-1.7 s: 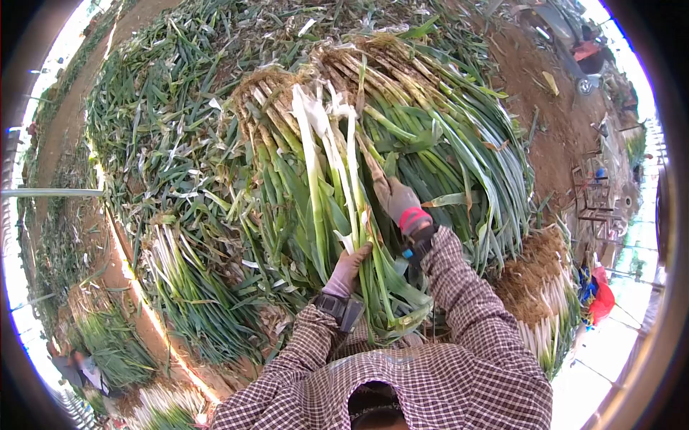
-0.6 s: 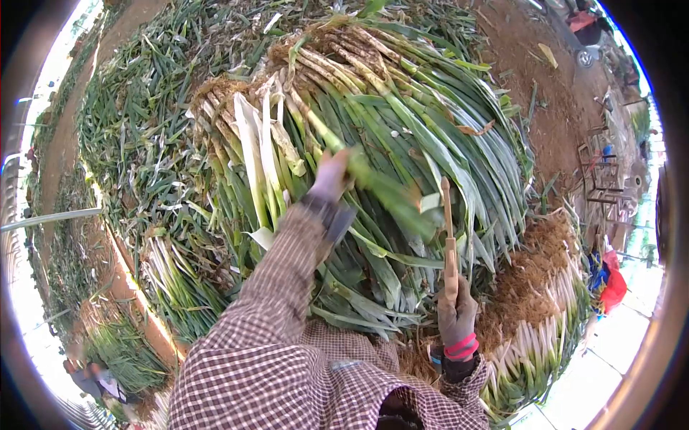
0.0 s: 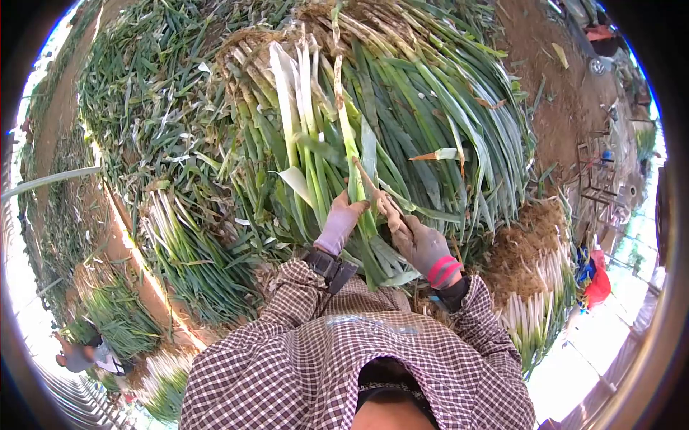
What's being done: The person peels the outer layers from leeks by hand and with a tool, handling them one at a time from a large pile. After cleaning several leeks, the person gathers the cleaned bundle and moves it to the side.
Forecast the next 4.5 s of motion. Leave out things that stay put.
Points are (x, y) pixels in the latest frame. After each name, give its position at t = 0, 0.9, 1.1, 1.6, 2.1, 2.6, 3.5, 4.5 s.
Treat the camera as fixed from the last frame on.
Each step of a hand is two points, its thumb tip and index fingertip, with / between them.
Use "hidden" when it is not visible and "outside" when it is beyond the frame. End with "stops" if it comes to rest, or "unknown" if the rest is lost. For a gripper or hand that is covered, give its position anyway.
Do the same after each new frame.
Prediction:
air nozzle peeling tool: (383, 202) (348, 125) (370, 127) (417, 194) (398, 220) (366, 150) (379, 182) (449, 241)
leek: (352, 156) (327, 159) (311, 165) (301, 157) (301, 157) (301, 157) (301, 157) hidden
leek: hidden hidden (338, 108) (350, 121) (367, 173) (359, 176) (353, 185) (315, 154)
left hand: (366, 202)/(363, 192) (331, 212)/(338, 201) (318, 203)/(313, 192) (364, 124)/(340, 118) (376, 196)/(374, 180) (371, 209)/(364, 192) (370, 229)/(361, 202) (391, 59)/(382, 56)
right hand: (395, 233)/(404, 222) (349, 130)/(360, 133) (376, 146)/(380, 142) (418, 220)/(423, 211) (409, 250)/(416, 240) (378, 172)/(388, 169) (391, 206)/(395, 204) (447, 257)/(447, 253)

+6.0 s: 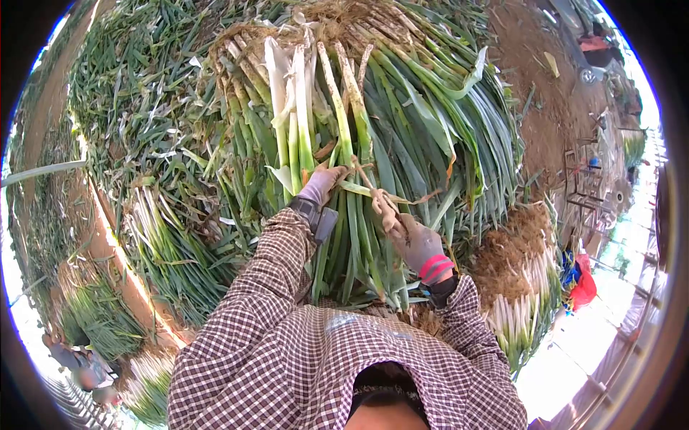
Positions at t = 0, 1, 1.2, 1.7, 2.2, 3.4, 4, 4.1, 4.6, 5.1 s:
air nozzle peeling tool: (381, 202) (358, 119) (346, 83) (353, 86) (395, 171) (401, 169) (390, 182) (389, 176) (375, 150) (351, 72)
leek: (346, 145) (350, 148) (352, 148) (351, 152) (326, 134) (336, 126) stops
left hand: (345, 168)/(345, 159) (355, 182)/(347, 160) (354, 182)/(344, 160) (353, 182)/(345, 158) (334, 168)/(312, 143) (372, 154)/(370, 140) (356, 156)/(359, 152) (357, 157)/(362, 151) (357, 153)/(357, 150) (358, 153)/(354, 152)
right hand: (391, 231)/(400, 221) (365, 128)/(375, 131) (346, 88)/(363, 95) (353, 92)/(367, 99) (400, 190)/(409, 187) (410, 187)/(415, 180) (400, 206)/(410, 197) (398, 200)/(408, 191) (385, 171)/(393, 166) (349, 75)/(365, 80)

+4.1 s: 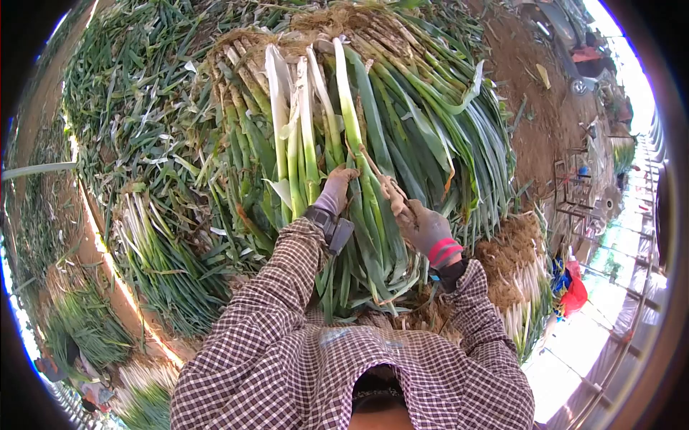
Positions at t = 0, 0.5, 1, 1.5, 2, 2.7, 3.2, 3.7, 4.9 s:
air nozzle peeling tool: (391, 191) (379, 166) (354, 85) (394, 173) (386, 159) (407, 230) (392, 213) (375, 133) (385, 174)
thick leek: (356, 150) (353, 148) (353, 145) (345, 139) (295, 164) (298, 177) (298, 177) (298, 177) hidden
leek: hidden hidden hidden hidden (365, 121) (372, 164) (357, 172) (356, 168) (305, 155)
left hand: (357, 171)/(361, 165) (357, 167)/(356, 164) (358, 167)/(353, 165) (355, 163)/(350, 158) (315, 190)/(298, 184) (379, 180)/(368, 174) (360, 184)/(353, 183) (368, 190)/(361, 184) (347, 161)/(324, 142)
right hand: (400, 216)/(409, 207) (386, 186)/(394, 181) (350, 88)/(366, 93) (395, 197)/(395, 185) (384, 173)/(380, 163) (414, 260)/(421, 247) (401, 236)/(412, 232) (380, 147)/(390, 150) (390, 196)/(391, 194)

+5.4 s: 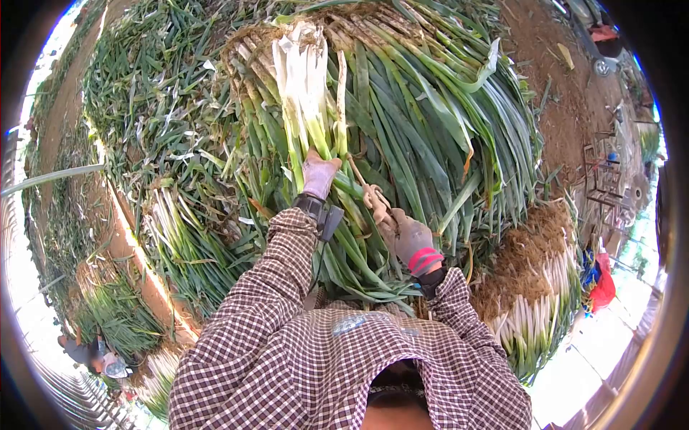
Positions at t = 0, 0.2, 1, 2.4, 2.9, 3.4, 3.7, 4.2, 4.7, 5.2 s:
air nozzle peeling tool: (374, 200) (373, 184) (390, 100) (390, 100) (390, 100) (390, 100) (390, 100) (388, 83) (486, 191) (567, 290)
bundle of peeled leeks: (313, 150) (313, 147) (309, 149) (303, 164) (288, 165) (113, 270) hidden hidden hidden hidden
left hand: (338, 160)/(324, 148) (337, 161)/(323, 149) (312, 142)/(288, 127) (270, 160)/(279, 157) (268, 183)/(264, 167) (92, 263)/(86, 265) (243, 269)/(235, 264) (332, 134)/(313, 116) (380, 158)/(377, 130) (415, 206)/(415, 183)
right hand: (384, 225)/(394, 215) (380, 207)/(390, 203) (357, 124)/(379, 108) (296, 126)/(325, 105) (263, 173)/(269, 150) (111, 272)/(120, 264) (256, 195)/(268, 191) (379, 105)/(413, 90) (473, 231)/(480, 210) (558, 298)/(561, 287)

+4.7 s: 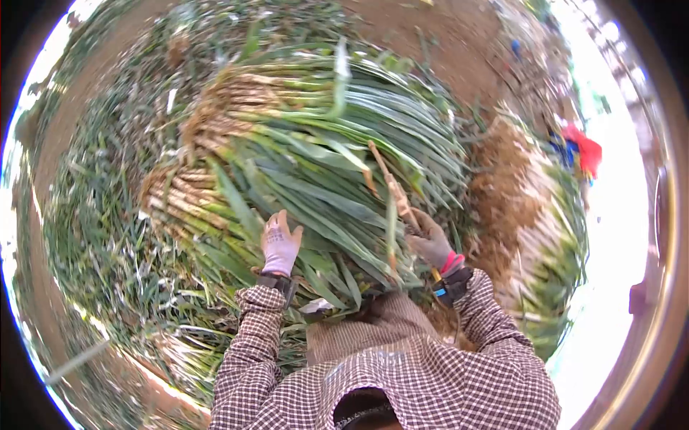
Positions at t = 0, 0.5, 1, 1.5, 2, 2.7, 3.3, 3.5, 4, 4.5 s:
air nozzle peeling tool: (397, 196) (547, 201) (551, 192) (516, 159) (464, 84) (468, 84) (325, 84) (317, 90) (320, 118) (405, 107)
bunch of unpeeled leeks: (323, 124) (323, 124) (323, 124) (323, 124) (321, 109) (325, 129) (322, 152) (323, 147) (330, 170) (334, 158)
left hand: (299, 230)/(282, 210) (355, 245)/(343, 227) (329, 236)/(314, 233) (299, 141)/(280, 140) (333, 52)/(324, 44) (358, 93)/(348, 104) (288, 127)/(260, 155) (304, 131)/(279, 157) (337, 188)/(326, 195) (353, 193)/(329, 201)
right hand: (409, 238)/(407, 213) (543, 214)/(540, 203) (547, 207)/(545, 195) (524, 191)/(517, 179) (474, 100)/(467, 98) (480, 100)/(470, 96) (338, 95)/(339, 91) (332, 107)/(336, 98) (342, 135)/(339, 121) (422, 110)/(423, 111)

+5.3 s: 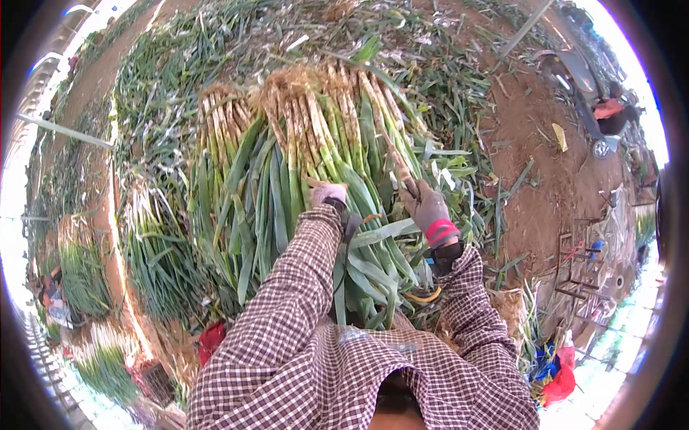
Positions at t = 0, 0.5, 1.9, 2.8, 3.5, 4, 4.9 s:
air nozzle peeling tool: (402, 170) (360, 233) (317, 201) (303, 212) (319, 228) (302, 223) (292, 252)
leek: (328, 172) (324, 188) (320, 207) (295, 216) (245, 214) stops
leek: hidden hidden hidden (286, 185) (297, 187) (288, 220) (277, 230)
left hand: (347, 185)/(308, 180) (337, 204)/(318, 203) (312, 218)/(310, 220) (270, 222)/(286, 224) (304, 195)/(292, 194) (295, 231)/(290, 226) (278, 236)/(280, 230)
right hand: (403, 191)/(413, 191) (363, 258)/(377, 249) (321, 216)/(336, 213) (308, 231)/(321, 228) (321, 250)/(335, 247) (306, 242)/(322, 239) (299, 273)/(316, 271)

